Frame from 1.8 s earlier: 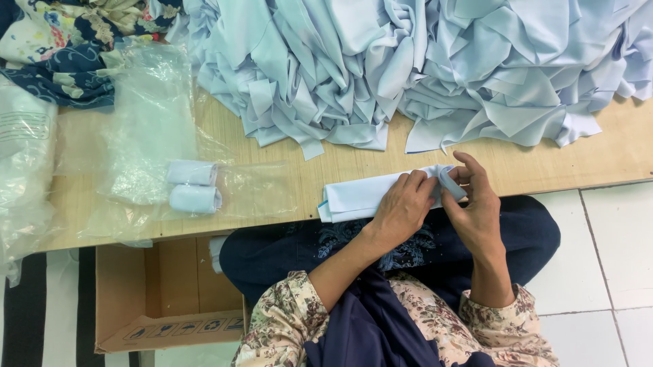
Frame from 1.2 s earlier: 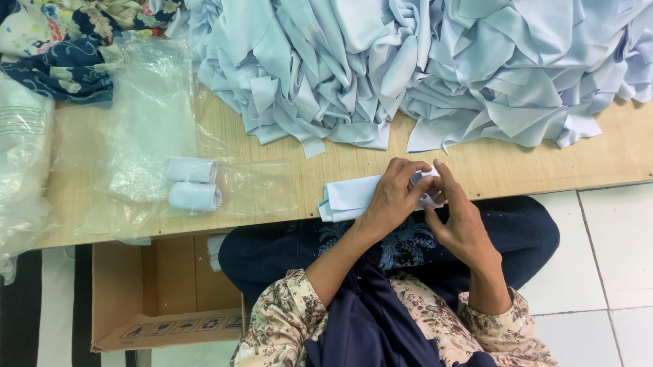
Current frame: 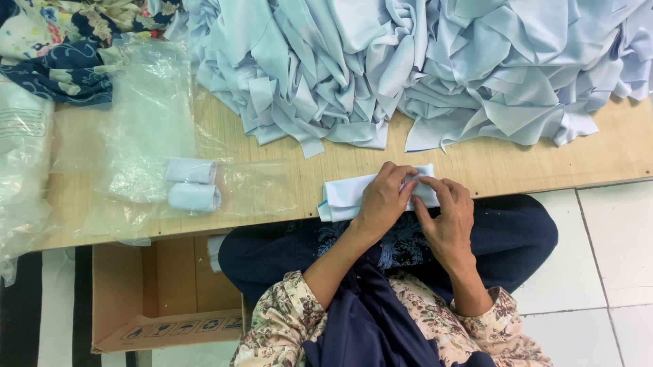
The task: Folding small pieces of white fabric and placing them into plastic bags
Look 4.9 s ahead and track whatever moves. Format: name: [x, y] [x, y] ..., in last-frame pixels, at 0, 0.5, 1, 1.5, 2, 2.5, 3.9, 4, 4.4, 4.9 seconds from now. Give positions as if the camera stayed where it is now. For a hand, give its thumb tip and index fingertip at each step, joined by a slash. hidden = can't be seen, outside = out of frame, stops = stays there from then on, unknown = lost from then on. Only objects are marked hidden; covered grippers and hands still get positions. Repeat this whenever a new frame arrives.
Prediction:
white fabric strip: [380, 193] [374, 194] [369, 196] [368, 197] [384, 190] [393, 180] [390, 181] [389, 181] [390, 184] [382, 185]
left hand: [413, 182]/[414, 173] [411, 175]/[404, 168] [389, 175]/[399, 164] [387, 174]/[397, 162] [369, 210]/[365, 182] [362, 196]/[365, 191] [378, 205]/[393, 187] [377, 207]/[392, 190] [376, 203]/[378, 185] [375, 199]/[365, 172]
right hand: [415, 198]/[423, 177] [416, 197]/[417, 180] [419, 199]/[430, 179] [395, 195]/[410, 185] [412, 181]/[420, 171] [424, 163]/[432, 152] [402, 180]/[397, 173] [401, 180]/[397, 174] [394, 186]/[407, 166] [395, 182]/[391, 164]

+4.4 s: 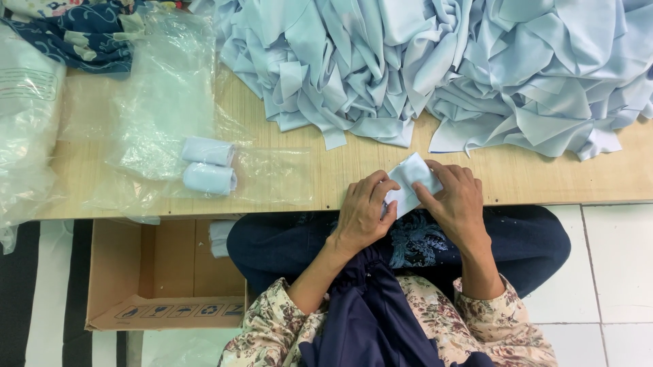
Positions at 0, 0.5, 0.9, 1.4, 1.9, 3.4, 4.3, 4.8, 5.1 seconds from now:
left hand: [395, 201]/[399, 184] [395, 198]/[389, 170] [383, 196]/[384, 169] [379, 200]/[397, 186] [403, 206]/[401, 202] [405, 193]/[408, 190] [392, 190]/[387, 189] [372, 181]/[383, 171] [417, 209]/[424, 178]
right hand: [413, 186]/[427, 167] [414, 182]/[413, 163] [413, 188]/[406, 176] [419, 190]/[409, 173] [418, 189]/[409, 170] [413, 194]/[408, 168] [418, 197]/[407, 185] [417, 209]/[399, 198] [417, 217]/[404, 210]

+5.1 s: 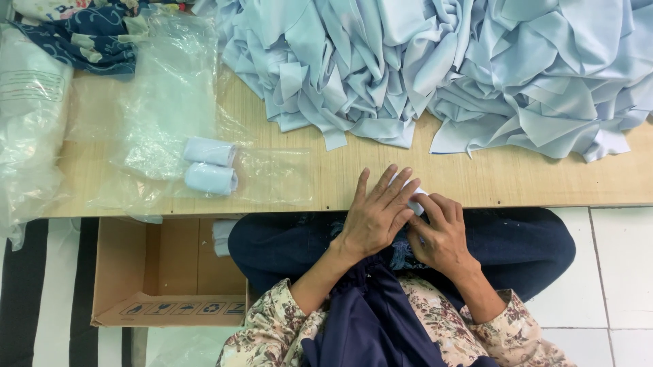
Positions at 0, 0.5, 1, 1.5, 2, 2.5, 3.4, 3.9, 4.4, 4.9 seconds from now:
white fabric strip: [412, 196] [410, 196] [389, 198] [353, 188] [336, 206] [318, 203] [299, 191] [259, 180] [236, 174] [217, 153]
clear plastic bag with fabric rolls: [245, 172] [245, 172] [245, 172] [245, 172] [246, 180] [246, 187] [264, 188] [263, 186] [243, 183] [216, 171]
left hand: [415, 212]/[422, 180] [415, 221]/[410, 181] [385, 215]/[389, 194] [293, 199]/[285, 195] [295, 206]/[287, 198] [297, 202]/[294, 196] [315, 193]/[299, 166] [316, 193]/[302, 164] [309, 190]/[287, 158] [291, 169]/[264, 144]
right hand: [415, 219]/[403, 212] [408, 208]/[420, 185] [402, 208]/[401, 186] [368, 194]/[371, 171] [355, 210]/[356, 185] [333, 207]/[338, 183] [328, 189]/[336, 177] [321, 204]/[311, 160] [319, 197]/[295, 149] [368, 171]/[353, 133]

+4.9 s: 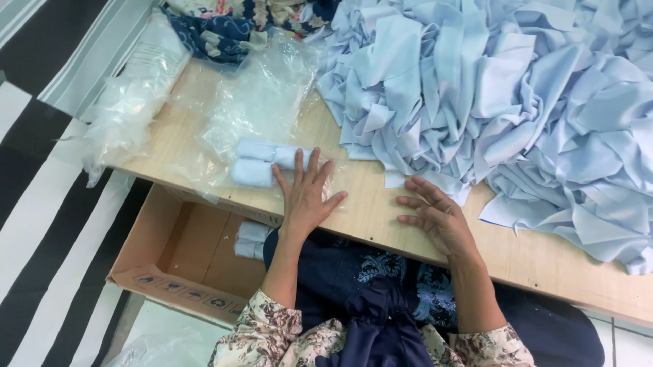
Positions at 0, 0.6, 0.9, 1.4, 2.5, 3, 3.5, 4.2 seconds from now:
white fabric piece with ties: [515, 209] [515, 209] [515, 209] [511, 198] [480, 199] [462, 223] [452, 220] [440, 232]
left hand: [348, 192]/[330, 163] [449, 213]/[460, 202] [444, 206]/[452, 195] [442, 208]/[450, 198] [454, 217]/[453, 195] [442, 243]/[445, 230] [388, 221]/[414, 219] [380, 233]/[389, 227]
right hand: [419, 215]/[414, 178] [498, 161]/[500, 145] [477, 197]/[466, 195] [538, 229]/[526, 208] [435, 253]/[426, 243] [490, 215]/[512, 188] [501, 240]/[502, 238] [482, 243]/[478, 235]

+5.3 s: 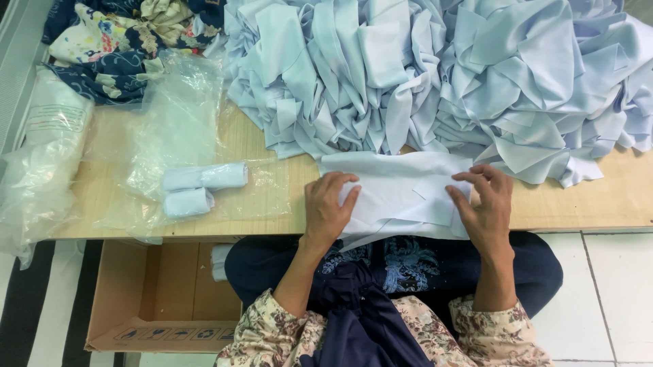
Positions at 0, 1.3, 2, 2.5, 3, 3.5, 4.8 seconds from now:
left hand: [359, 189]/[357, 180] [379, 209]/[377, 207] [398, 219]/[414, 220] [369, 229]/[371, 209] [375, 205]/[377, 192] [399, 197]/[392, 196] [414, 232]/[411, 208]
right hand: [448, 186]/[456, 178] [432, 190]/[425, 191] [423, 199]/[443, 160] [458, 192]/[476, 165] [473, 184]/[485, 162] [428, 226]/[429, 222] [419, 200]/[419, 198]

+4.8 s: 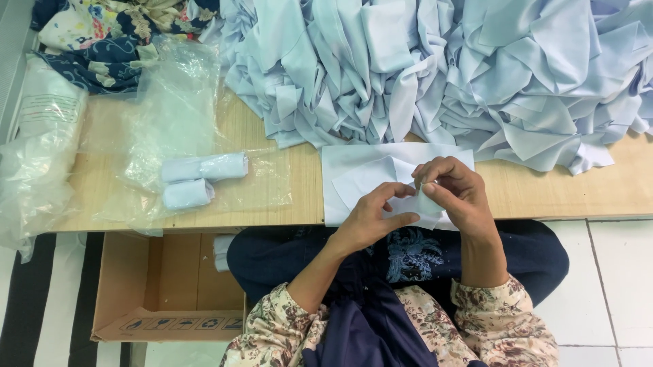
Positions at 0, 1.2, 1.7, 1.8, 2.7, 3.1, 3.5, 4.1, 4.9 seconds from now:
left hand: [417, 218]/[415, 193] [360, 183]/[362, 181] [354, 175]/[353, 167] [355, 177]/[348, 164] [355, 179]/[348, 169] [351, 187]/[349, 184] [334, 171]/[329, 156] [332, 147]/[325, 146] [377, 195]/[369, 179]
right hand: [423, 185]/[423, 183] [451, 154]/[445, 149] [459, 149]/[452, 135] [456, 151]/[453, 135] [457, 159]/[456, 155] [464, 175]/[460, 173] [460, 170]/[459, 161] [467, 146]/[474, 144] [455, 170]/[470, 177]

